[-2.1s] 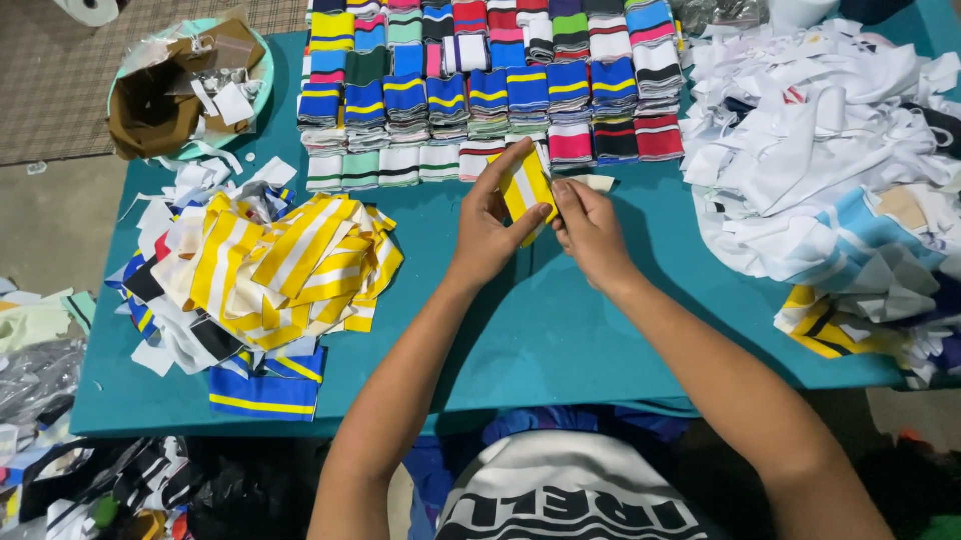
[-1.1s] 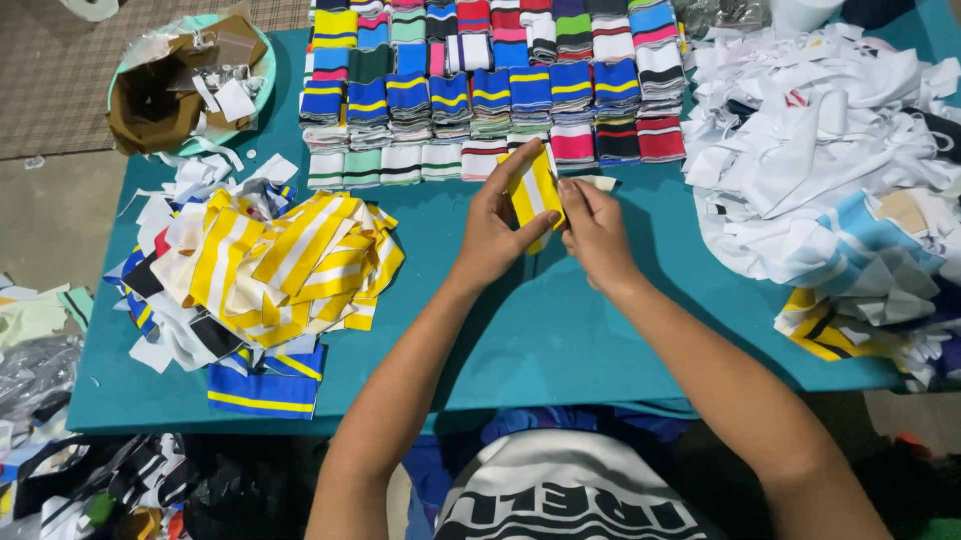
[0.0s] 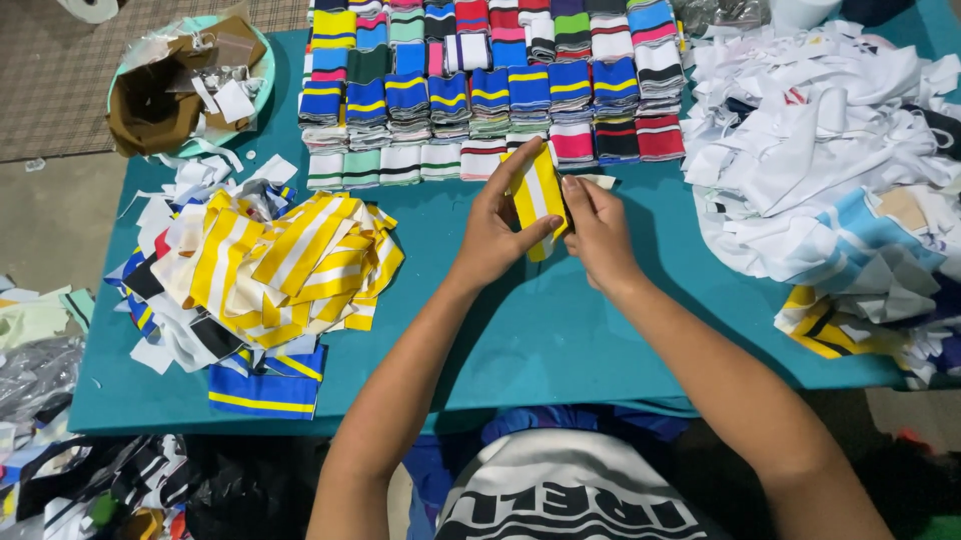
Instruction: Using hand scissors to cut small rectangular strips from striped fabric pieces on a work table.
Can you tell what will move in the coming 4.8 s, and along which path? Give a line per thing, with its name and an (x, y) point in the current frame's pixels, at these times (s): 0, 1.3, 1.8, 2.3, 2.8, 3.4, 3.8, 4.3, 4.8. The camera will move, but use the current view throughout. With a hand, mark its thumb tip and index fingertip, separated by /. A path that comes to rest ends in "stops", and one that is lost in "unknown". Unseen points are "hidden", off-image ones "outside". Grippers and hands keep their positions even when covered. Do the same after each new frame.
red and black thread snips: (565, 192) (571, 198) (570, 199) (570, 200) (574, 200) (572, 201) (609, 176) (586, 188) (600, 177)
left hand: (562, 222)/(538, 143) (570, 233)/(550, 149) (568, 230)/(548, 146) (567, 230)/(544, 143) (572, 233)/(554, 148) (570, 227)/(550, 145) (521, 184)/(509, 132) (547, 193)/(540, 150) (511, 177)/(536, 214)
right hand: (564, 168)/(551, 210) (570, 162)/(569, 214) (568, 164)/(569, 215) (572, 169)/(569, 217) (575, 162)/(567, 211) (573, 169)/(561, 203) (585, 163)/(575, 183) (548, 198)/(558, 197) (551, 180)/(577, 195)

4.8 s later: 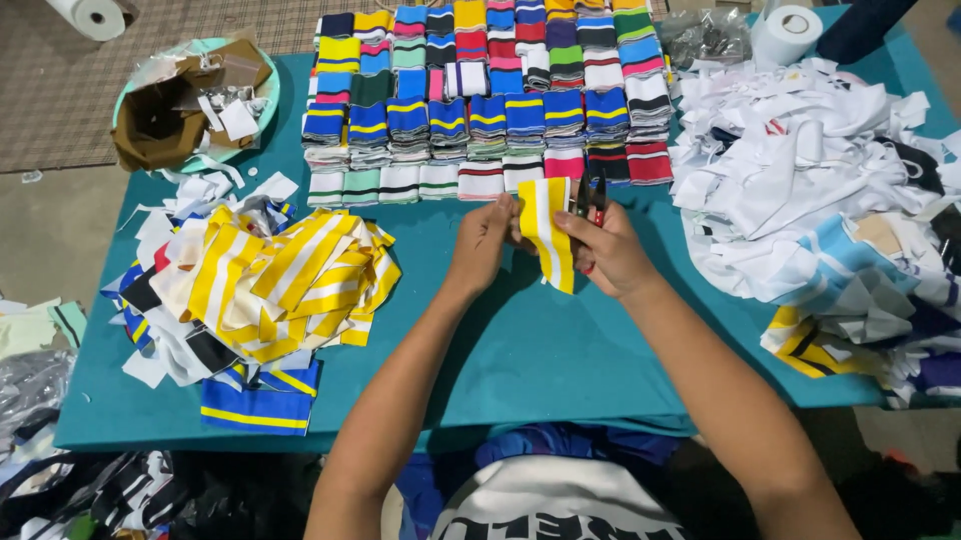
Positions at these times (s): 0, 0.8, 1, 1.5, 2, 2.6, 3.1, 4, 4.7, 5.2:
yellow and white striped fabric strip: (547, 226) (538, 235) (537, 237) (524, 215) (521, 215) (529, 217) stops
red and black thread snips: (592, 201) (585, 202) (580, 205) (585, 196) (546, 220) (557, 222) stops
left hand: (507, 200)/(531, 235) (540, 216)/(527, 168) (537, 211)/(544, 193) (531, 216)/(521, 173) (533, 217)/(518, 165) (548, 224)/(524, 167) (547, 224)/(519, 166) (554, 228)/(526, 164) stops
right hand: (545, 203)/(570, 218) (545, 213)/(546, 208) (547, 218)/(548, 212) (565, 197)/(562, 177) (548, 203)/(544, 253) (556, 193)/(550, 237) (552, 194)/(548, 244) (553, 192)/(558, 242) (558, 188)/(561, 236) (554, 188)/(555, 233)

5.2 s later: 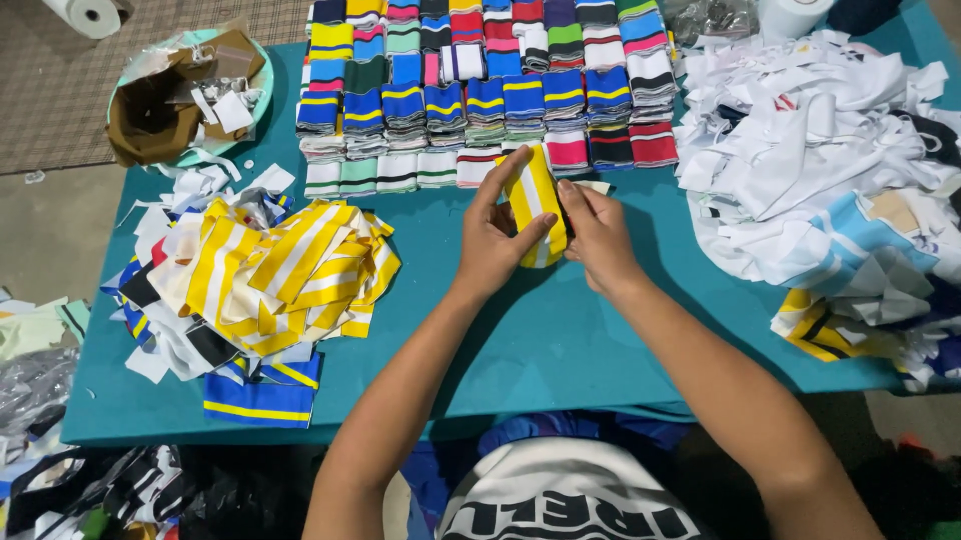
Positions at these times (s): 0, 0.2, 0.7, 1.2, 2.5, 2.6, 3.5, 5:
right hand: (554, 170)/(556, 217) (557, 176)/(558, 224) (558, 166)/(559, 214) (564, 171)/(561, 218) (561, 159)/(564, 213) (563, 160)/(564, 212) (570, 170)/(562, 216) (574, 172)/(566, 203)

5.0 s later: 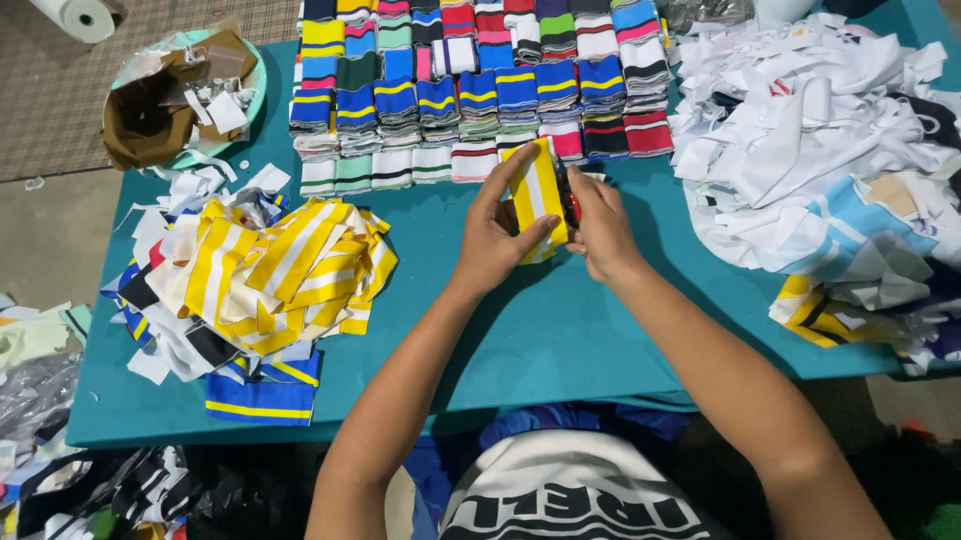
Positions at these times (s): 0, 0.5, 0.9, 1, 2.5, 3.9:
yellow and white striped fabric strip: (536, 198) (516, 193) (527, 216) (537, 243) (535, 243) (515, 229)
red and black thread snips: (569, 197) (572, 175) (574, 142) (559, 152) (552, 174) (561, 184)
left hand: (561, 218)/(534, 144) (544, 208)/(484, 129) (559, 250)/(503, 155) (562, 260)/(513, 166) (533, 179)/(537, 221) (497, 176)/(498, 195)
right hand: (568, 163)/(560, 195) (552, 176)/(565, 208) (542, 154)/(543, 164) (516, 177)/(533, 185) (517, 193)/(543, 202) (533, 207)/(536, 197)

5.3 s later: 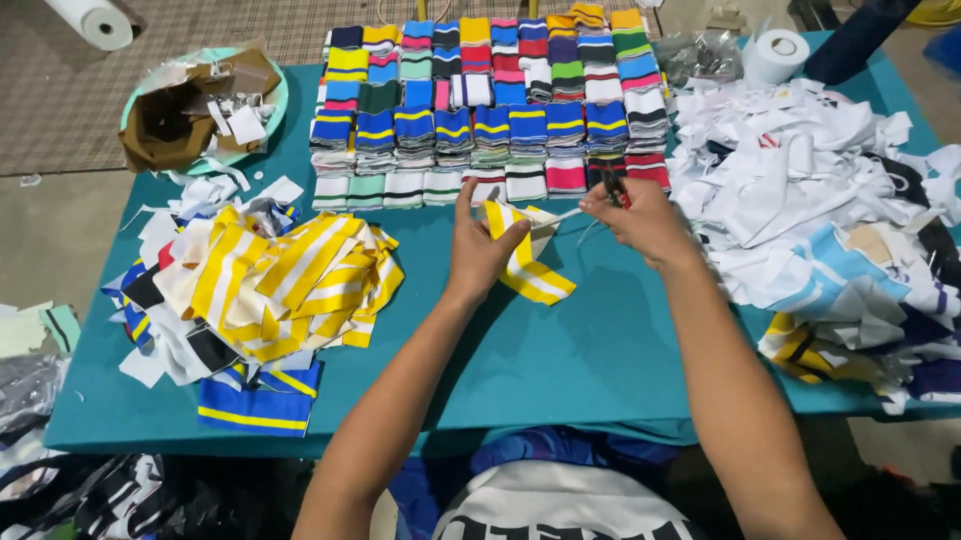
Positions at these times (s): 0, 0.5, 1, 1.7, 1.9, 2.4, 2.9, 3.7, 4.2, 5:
yellow and white striped fabric strip: (520, 256) (524, 245) (539, 245) (532, 249) (531, 245) (529, 247) (529, 239) (532, 229) stops
red and black thread snips: (614, 191) (621, 181) (578, 213) (584, 200) (575, 209) (580, 206) (551, 227) (552, 224) stops
left hand: (526, 227)/(476, 188) (524, 221)/(507, 166) (524, 208)/(529, 190) (538, 222)/(527, 213) (541, 228)/(522, 199) (526, 218)/(521, 178) (531, 218)/(516, 170) (543, 226)/(518, 168) (548, 230)/(520, 171) (550, 236)/(529, 175)
right hand: (580, 202)/(587, 196) (590, 182)/(591, 177) (556, 245)/(544, 229) (557, 222)/(553, 213) (542, 232)/(543, 220) (593, 175)/(555, 204) (552, 200)/(555, 252) (547, 190)/(552, 235) (551, 188)/(553, 234) (549, 181)/(554, 227)

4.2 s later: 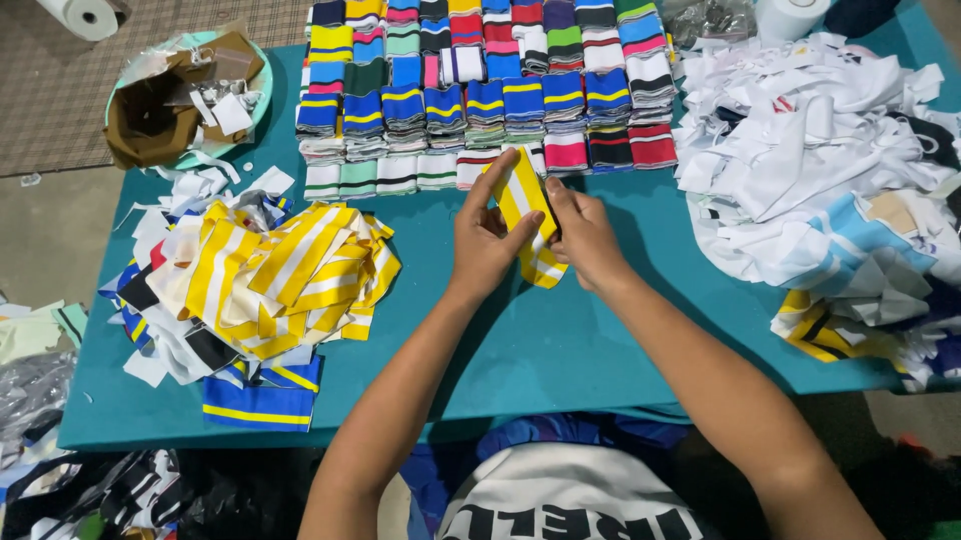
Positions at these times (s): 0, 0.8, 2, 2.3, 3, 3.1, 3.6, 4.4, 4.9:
left hand: (545, 214)/(513, 151) (548, 219)/(522, 156) (553, 222)/(525, 155) (553, 224)/(525, 156) (554, 224)/(527, 155) (554, 224)/(528, 156) (562, 236)/(541, 165) (557, 228)/(531, 156) (562, 239)/(542, 167)
right hand: (547, 169)/(550, 218) (544, 162)/(551, 211) (549, 166)/(552, 213) (545, 161)/(550, 211) (552, 161)/(552, 213) (549, 165)/(549, 212) (554, 171)/(540, 196) (550, 159)/(552, 212) (551, 157)/(555, 217)

